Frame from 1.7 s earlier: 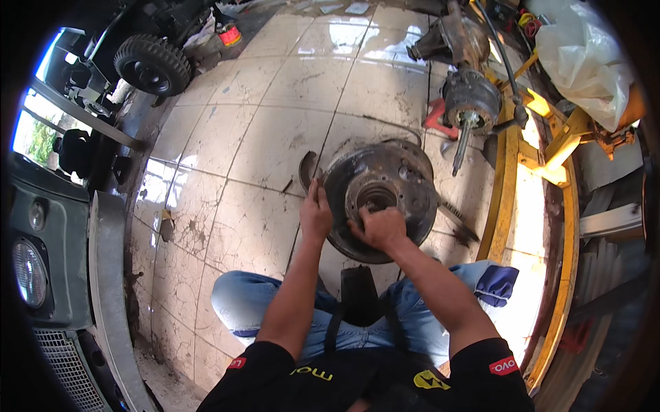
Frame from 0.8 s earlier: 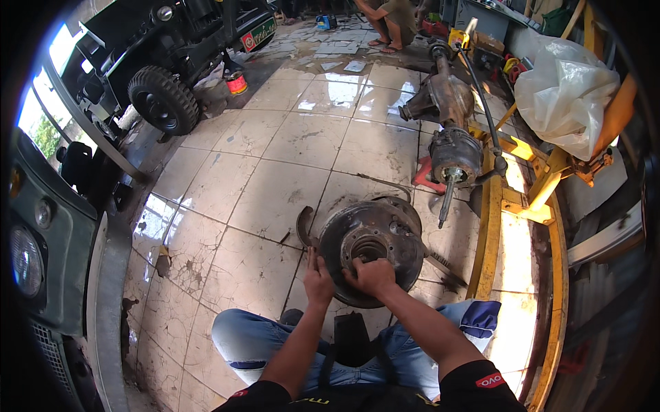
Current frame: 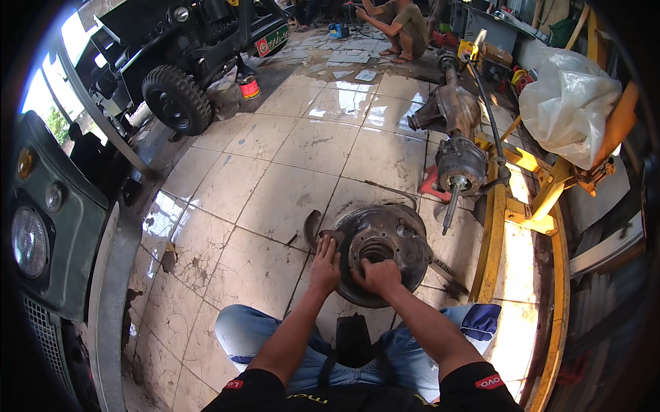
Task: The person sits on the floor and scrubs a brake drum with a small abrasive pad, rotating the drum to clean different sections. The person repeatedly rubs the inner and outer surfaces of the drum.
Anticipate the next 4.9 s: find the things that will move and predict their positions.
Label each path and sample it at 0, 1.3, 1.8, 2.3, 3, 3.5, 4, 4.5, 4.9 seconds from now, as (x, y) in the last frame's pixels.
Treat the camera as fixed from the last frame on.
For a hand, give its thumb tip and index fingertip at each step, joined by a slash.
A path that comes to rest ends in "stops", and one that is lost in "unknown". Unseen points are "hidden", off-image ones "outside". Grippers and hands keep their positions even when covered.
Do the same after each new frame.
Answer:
small brown abrasive pad: (331, 239) (326, 231) (324, 227) (325, 224) (341, 215) (342, 209) (340, 206) (348, 210) (355, 210)
left hand: (338, 252)/(332, 237) (326, 239)/(325, 229) (327, 237)/(327, 231) (327, 229)/(329, 222) (342, 220)/(342, 211) (346, 217)/(345, 208) (342, 215)/(339, 211) (349, 221)/(347, 209) (359, 222)/(360, 209)

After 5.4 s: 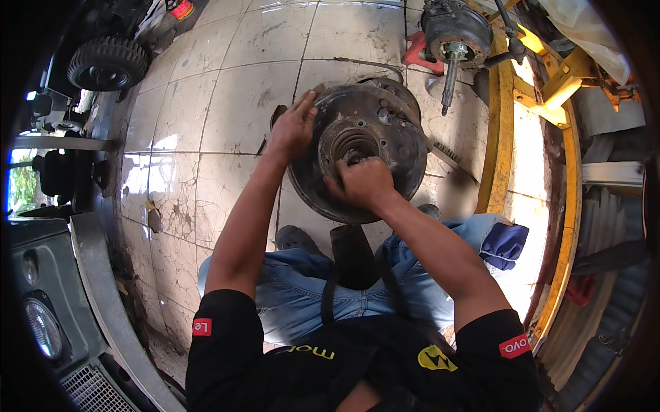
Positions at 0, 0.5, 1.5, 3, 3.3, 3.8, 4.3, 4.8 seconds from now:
small brown abrasive pad: (313, 94) (312, 93) (318, 94) (326, 93) (333, 88) (319, 89) (321, 92) (277, 135)
left hand: (317, 111)/(315, 93) (316, 110)/(315, 94) (318, 102)/(322, 94) (326, 108)/(324, 92) (338, 108)/(335, 90) (332, 110)/(327, 93) (328, 110)/(324, 91) (264, 133)/(277, 142)
right hand: (327, 179)/(345, 172) (329, 177)/(347, 170) (338, 175)/(357, 169) (332, 178)/(351, 171) (332, 178)/(351, 171) (332, 178)/(350, 171) (333, 178)/(351, 170) (364, 183)/(365, 162)

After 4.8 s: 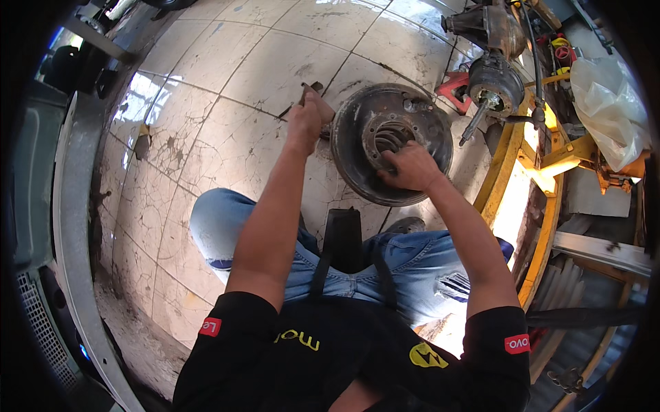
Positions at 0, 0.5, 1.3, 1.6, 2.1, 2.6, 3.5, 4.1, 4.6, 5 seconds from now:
round dark metal brake drum plate: (392, 143) (405, 148) (398, 145) stops
small brown abrasive pad: (319, 103) (343, 121) (338, 114) (348, 107) (338, 112) (329, 111) (335, 144) (333, 110) (330, 114) (332, 149)
left hand: (310, 95)/(313, 110) (349, 134)/(345, 121) (344, 124)/(341, 113) (345, 121)/(343, 107) (345, 122)/(342, 109) (338, 124)/(333, 111) (341, 158)/(330, 139) (339, 125)/(333, 110) (336, 127)/(330, 118) (343, 155)/(336, 139)
right hand: (381, 174)/(387, 157) (378, 161)/(391, 156) (370, 155)/(385, 152) stops

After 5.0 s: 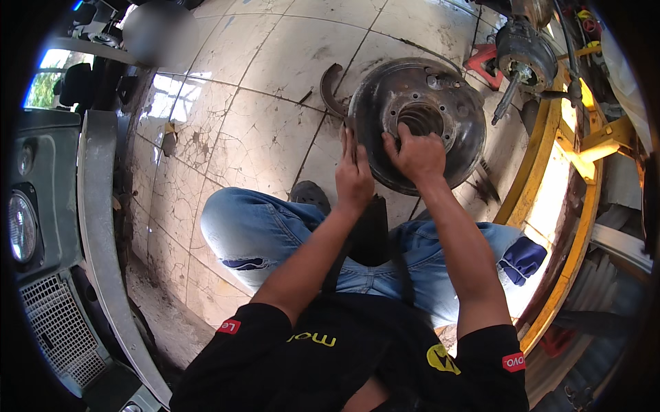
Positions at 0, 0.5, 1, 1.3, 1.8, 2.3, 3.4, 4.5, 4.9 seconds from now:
small brown abrasive pad: (348, 134) (355, 115) (355, 156) (348, 105) (359, 130) (366, 145) (346, 146) (509, 130) (479, 140)
left hand: (359, 141)/(352, 123) (365, 134)/(355, 115) (371, 164)/(357, 143) (362, 129)/(347, 110) (370, 152)/(355, 130) (378, 166)/(369, 141) (345, 156)/(347, 147) (357, 94)/(345, 99) (361, 100)/(348, 100)
right hand: (385, 136)/(402, 136) (388, 137)/(404, 134) (388, 136)/(406, 137) (388, 135)/(405, 136) (387, 135)/(406, 135) (388, 136)/(405, 135) (389, 134)/(408, 136) (501, 141)/(507, 127) (459, 151)/(481, 135)

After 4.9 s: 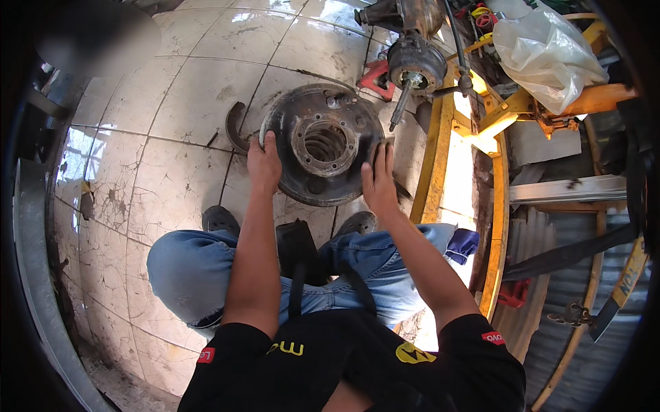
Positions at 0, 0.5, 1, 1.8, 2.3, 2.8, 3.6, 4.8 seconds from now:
round dark metal brake drum plate: (324, 143) (324, 143) (313, 130) (290, 123) (294, 124) (331, 134) (335, 136) (323, 137)
small brown abrasive pad: (383, 147) (388, 131) (379, 126) (341, 136) (333, 149) (355, 173) (380, 166) (379, 148)
left hand: (271, 131)/(257, 135) (272, 134)/(262, 138) (259, 131)/(254, 136) (249, 137)/(239, 141) (254, 141)/(245, 146) (286, 132)/(280, 132) (287, 131)/(277, 130) (277, 131)/(267, 130)
right hand: (366, 161)/(384, 143) (380, 138)/(390, 131) (376, 128)/(374, 123) (331, 170)/(335, 135) (325, 182)/(324, 148) (355, 199)/(358, 168) (366, 191)/(376, 155) (358, 190)/(362, 161)

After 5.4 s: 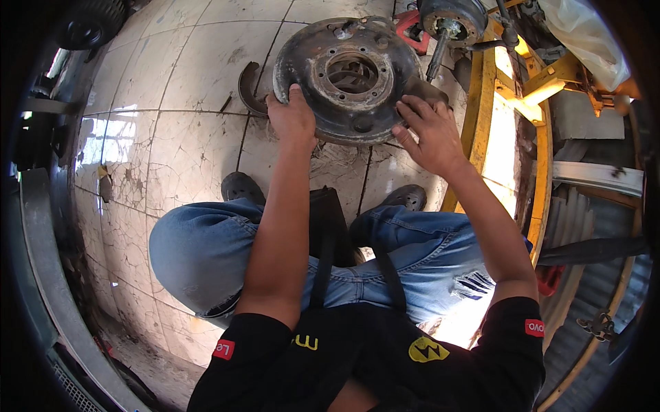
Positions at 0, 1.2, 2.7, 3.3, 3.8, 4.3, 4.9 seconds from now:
small brown abrasive pad: (425, 100) (404, 113) (410, 104) (386, 129) (405, 118) (415, 105) (396, 120)
right hand: (395, 133)/(400, 107) (385, 157)/(391, 121) (384, 151)/(393, 115) (379, 166)/(381, 130) (381, 161)/(391, 118) (383, 152)/(395, 112) (385, 164)/(390, 124)

